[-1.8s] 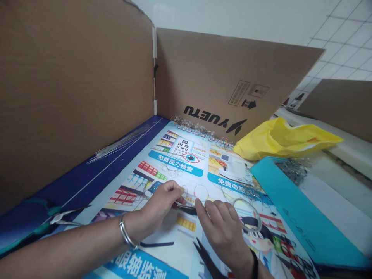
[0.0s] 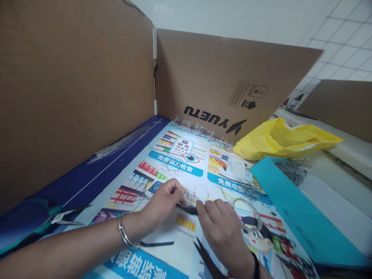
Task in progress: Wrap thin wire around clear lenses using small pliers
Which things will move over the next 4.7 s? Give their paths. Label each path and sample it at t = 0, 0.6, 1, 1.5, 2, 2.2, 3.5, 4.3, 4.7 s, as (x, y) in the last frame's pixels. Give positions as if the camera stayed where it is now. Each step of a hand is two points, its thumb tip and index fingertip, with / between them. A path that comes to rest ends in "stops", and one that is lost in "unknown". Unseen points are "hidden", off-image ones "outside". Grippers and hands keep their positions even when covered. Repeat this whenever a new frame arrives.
small pliers with yellow-black handles: (194, 210) (196, 215) (196, 212) (200, 206) (204, 204) (203, 203) (201, 205) (201, 206) (198, 210)
clear lens with thin wire: (184, 197) (190, 203) (186, 197) (176, 175) (175, 176) (173, 174) hidden hidden hidden
clear lens with thin wire: hidden hidden hidden hidden hidden hidden (166, 196) (177, 194) (188, 204)
left hand: (185, 189)/(183, 196) (185, 203)/(190, 211) (182, 193)/(186, 199) (176, 175)/(176, 180) (171, 179)/(171, 181) (162, 187)/(158, 190) (153, 194)/(155, 199) (165, 194)/(169, 195) (181, 208)/(183, 209)
right hand: (204, 212)/(197, 203) (201, 213)/(196, 213) (197, 213)/(196, 213) (199, 207)/(196, 203) (200, 204)/(198, 201) (200, 205)/(198, 201) (198, 206)/(196, 201) (198, 207)/(195, 202) (193, 214)/(193, 219)

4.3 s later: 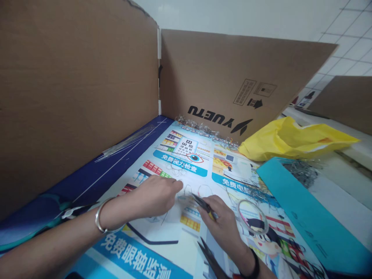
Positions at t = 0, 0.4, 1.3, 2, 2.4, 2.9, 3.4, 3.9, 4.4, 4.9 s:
small pliers with yellow-black handles: (205, 206) (203, 211) (207, 209) (208, 209) (205, 208) (203, 208) (202, 209) (202, 210) (201, 215) (201, 209)
clear lens with thin wire: (181, 194) (192, 203) (196, 208) (187, 194) (186, 193) (185, 195) (186, 196) (186, 195) (187, 198) (186, 195)
left hand: (170, 193)/(173, 194) (185, 207)/(188, 208) (196, 210)/(192, 213) (188, 187)/(184, 192) (186, 185)/(180, 188) (186, 188)/(181, 192) (188, 188)/(183, 192) (188, 190)/(182, 193) (188, 196)/(185, 198) (188, 191)/(183, 194)
right hand: (202, 208)/(200, 202) (197, 214)/(198, 219) (199, 211)/(198, 216) (212, 208)/(206, 202) (209, 207)/(205, 199) (209, 208)/(204, 200) (209, 209)/(203, 202) (208, 208)/(204, 203) (204, 216)/(198, 217) (205, 210)/(201, 209)

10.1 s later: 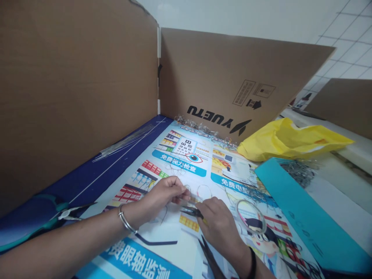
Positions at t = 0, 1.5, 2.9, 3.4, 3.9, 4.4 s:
small pliers with yellow-black handles: (197, 213) (197, 210) (197, 211) (206, 204) stops
clear lens with thin wire: (188, 195) (190, 199) (189, 195) (177, 173) (178, 178) (174, 177)
left hand: (188, 187)/(182, 192) (191, 196)/(186, 199) (185, 189)/(185, 194) (171, 170)/(171, 174) (176, 181)/(175, 185) (170, 178)/(171, 176)
right hand: (201, 214)/(196, 208) (201, 210)/(197, 208) (199, 214)/(195, 210) (203, 205)/(202, 206) stops

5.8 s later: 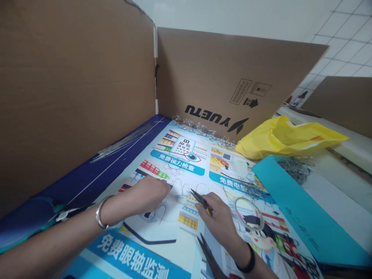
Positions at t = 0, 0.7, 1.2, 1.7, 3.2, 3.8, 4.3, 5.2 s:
small pliers with yellow-black handles: (203, 202) (203, 203) (201, 205) (200, 206) (196, 206) (195, 207) (196, 205) (197, 208)
clear lens with thin wire: (171, 190) (181, 191) (181, 192) (183, 192) (183, 195) (182, 196) (183, 195) (186, 196)
left hand: (158, 193)/(162, 196) (173, 189)/(182, 192) (175, 186)/(181, 191) (183, 182)/(179, 188) (184, 188)/(179, 191) (186, 188)/(179, 192) (186, 187)/(179, 192) (184, 194)/(183, 198)
right hand: (199, 204)/(199, 205) (199, 204)/(199, 206) (198, 206)/(197, 204) (198, 208)/(196, 205) (203, 206)/(197, 198) (203, 206)/(198, 199) (203, 206)/(197, 197) (203, 209)/(198, 209)

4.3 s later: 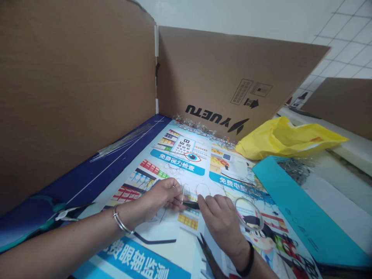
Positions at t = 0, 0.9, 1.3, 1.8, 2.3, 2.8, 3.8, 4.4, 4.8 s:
left hand: (187, 187)/(179, 192) (184, 194)/(184, 198) (183, 197)/(185, 202) (185, 194)/(190, 188) (187, 192)/(187, 193) (188, 193)/(188, 196) (185, 189)/(187, 196) (184, 195)/(186, 202) (185, 194)/(186, 203)
right hand: (203, 206)/(197, 197) (204, 209)/(198, 209) (202, 214)/(195, 211) (200, 209)/(196, 207) (199, 210)/(194, 205) (200, 208)/(197, 203) (203, 205)/(199, 199) (201, 211)/(192, 202) (201, 209)/(193, 201)

